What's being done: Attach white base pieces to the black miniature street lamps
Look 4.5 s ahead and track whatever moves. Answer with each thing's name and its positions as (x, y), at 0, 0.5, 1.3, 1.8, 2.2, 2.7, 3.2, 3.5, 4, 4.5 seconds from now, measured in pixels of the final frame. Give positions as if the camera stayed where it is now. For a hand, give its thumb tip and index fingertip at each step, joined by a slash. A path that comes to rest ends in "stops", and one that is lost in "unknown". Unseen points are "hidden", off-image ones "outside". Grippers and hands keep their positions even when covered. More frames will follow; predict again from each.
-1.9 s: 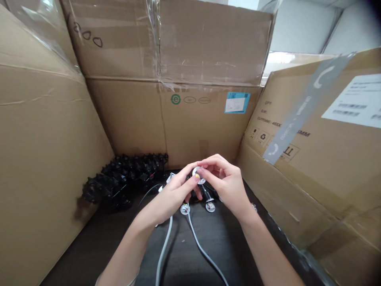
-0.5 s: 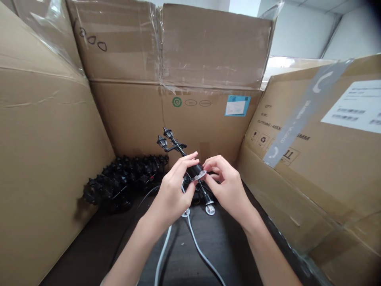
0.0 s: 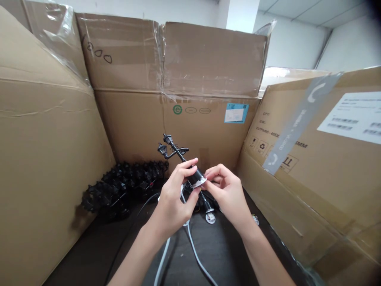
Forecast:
black miniature street lamp: (185, 161) (186, 163) (188, 164) (188, 169) (193, 176) (194, 179) (195, 180) (196, 181) (195, 179) (192, 180)
left hand: (198, 190)/(200, 173) (197, 188)/(200, 178) (197, 187)/(202, 177) (198, 184)/(198, 170) (200, 184)/(200, 175) (201, 185)/(199, 175) (195, 179)/(198, 174) stops
right hand: (202, 181)/(209, 182) (199, 183)/(209, 181) (201, 182)/(208, 183) (200, 181)/(206, 182) (204, 177)/(203, 178) (200, 176)/(207, 184) (202, 176)/(207, 183) (201, 177)/(205, 182) (200, 176)/(200, 176) (197, 179)/(192, 176)

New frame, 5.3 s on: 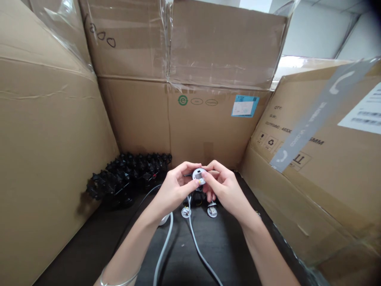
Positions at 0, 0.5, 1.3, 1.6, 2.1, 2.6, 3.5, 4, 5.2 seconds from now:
black miniature street lamp: (197, 173) (195, 172) (200, 172) (199, 173) (198, 171) (198, 174) (198, 169) (195, 170) (197, 156)
left hand: (205, 180)/(204, 168) (203, 177)/(201, 168) (204, 175)/(206, 165) (199, 172)/(203, 161) (199, 174)/(203, 161) (199, 172)/(202, 163) (196, 171)/(193, 159) (196, 182)/(197, 170) (191, 176)/(195, 165)
right hand: (202, 172)/(204, 177) (206, 167)/(201, 174) (205, 169)/(205, 174) (204, 171)/(203, 172) (203, 170)/(204, 173) (201, 171)/(200, 175) (202, 172)/(200, 171) (200, 178)/(196, 169) (201, 176)/(197, 166)

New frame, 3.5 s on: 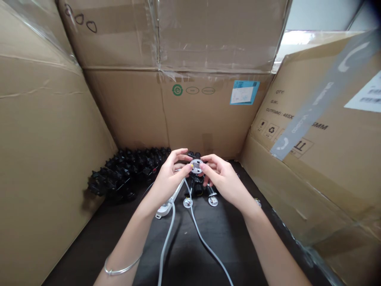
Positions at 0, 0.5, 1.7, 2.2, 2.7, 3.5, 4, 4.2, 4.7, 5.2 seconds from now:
black miniature street lamp: (195, 161) (192, 162) (194, 149) (192, 145) (195, 147) (194, 151) (188, 150) (178, 156) (177, 155) (182, 161)
white round base piece: (196, 166) (193, 171) (193, 168) hidden hidden hidden hidden hidden hidden (183, 172)
left hand: (194, 164)/(191, 152) (194, 174)/(195, 163) (189, 168)/(193, 158) (185, 169)/(191, 159) (189, 170)/(196, 157) (191, 174)/(193, 166) (182, 152)/(186, 150) (183, 154)/(187, 156) (182, 153)/(184, 156) (181, 155)/(188, 161)
right hand: (199, 164)/(198, 163) (198, 170)/(194, 162) (199, 168)/(195, 158) (201, 170)/(194, 157) (202, 170)/(197, 159) (204, 173)/(197, 167) (203, 174)/(191, 170) (199, 179)/(186, 172) (195, 176)/(189, 169) (186, 177)/(194, 172)

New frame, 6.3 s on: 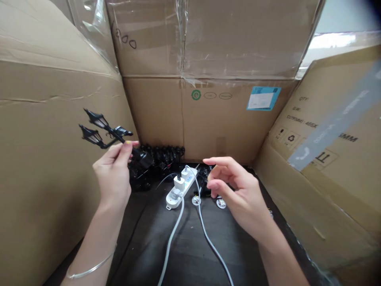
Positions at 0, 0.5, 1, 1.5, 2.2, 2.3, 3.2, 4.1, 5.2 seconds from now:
black miniature street lamp: (119, 140) (141, 173) (143, 176) (144, 176) (144, 174) (144, 175) hidden hidden hidden
black miniature street lamp: hidden hidden hidden hidden hidden hidden (226, 186) (223, 160) (200, 163)
white round base piece: hidden hidden hidden hidden hidden hidden (237, 197) (242, 163) (215, 166)
left hand: (130, 145)/(133, 142) (151, 182)/(151, 181) (154, 186)/(155, 184) (156, 184)/(155, 181) (156, 183)/(154, 179) (156, 183)/(154, 179) (160, 156)/(163, 159) (214, 161)/(215, 147) (204, 169)/(208, 157)
right hand: (206, 182)/(204, 165) (213, 184)/(210, 168) (212, 187)/(208, 174) (209, 187)/(204, 177) (209, 190)/(204, 179) (211, 189)/(206, 180) (224, 187)/(227, 186) (227, 157)/(233, 145) (215, 170)/(219, 158)

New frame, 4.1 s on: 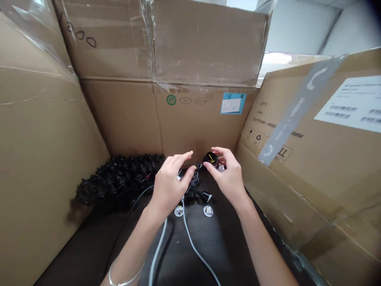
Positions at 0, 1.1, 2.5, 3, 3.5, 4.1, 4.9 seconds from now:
black miniature street lamp: (204, 165) (180, 172) (188, 174) (185, 165) (187, 152) (183, 153) (180, 153)
white round base piece: (221, 167) (196, 173) (202, 170) (201, 164) (203, 167) (201, 168) (195, 168)
left hand: (194, 168)/(194, 153) (185, 178)/(189, 165) (189, 178)/(196, 156) (184, 168)/(190, 157) (192, 170)/(197, 154) (193, 166)/(193, 155) (190, 164)/(190, 154)
right hand: (207, 162)/(211, 150) (196, 177)/(199, 164) (201, 164)/(203, 168) (201, 160)/(199, 162) (200, 165)/(202, 163) (200, 166)/(205, 168) (199, 165)/(202, 169)

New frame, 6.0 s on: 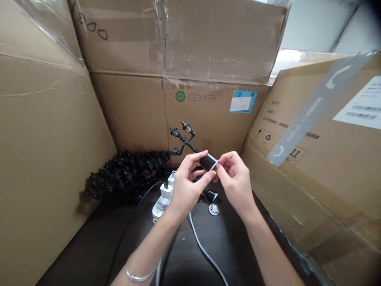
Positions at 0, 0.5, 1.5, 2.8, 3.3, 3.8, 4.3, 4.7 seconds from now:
black miniature street lamp: (195, 150) (198, 149) (201, 165) (204, 155) (204, 153) (204, 153) (205, 158) (205, 158)
white round base piece: (214, 165) (214, 166) (203, 164) (204, 166) (205, 167) (206, 168) stops
left hand: (215, 172)/(208, 152) (210, 171)/(209, 151) (202, 165)/(205, 159) (206, 172)/(205, 157) (206, 172)/(206, 156) (205, 169)/(206, 155) (203, 169)/(203, 156) (207, 170)/(207, 158)
right hand: (215, 164)/(221, 166) (214, 166)/(221, 168) (208, 169)/(205, 158) (207, 168)/(206, 159) (211, 166)/(203, 157) (211, 167)/(204, 158) (209, 169)/(204, 161) (209, 169)/(206, 164)

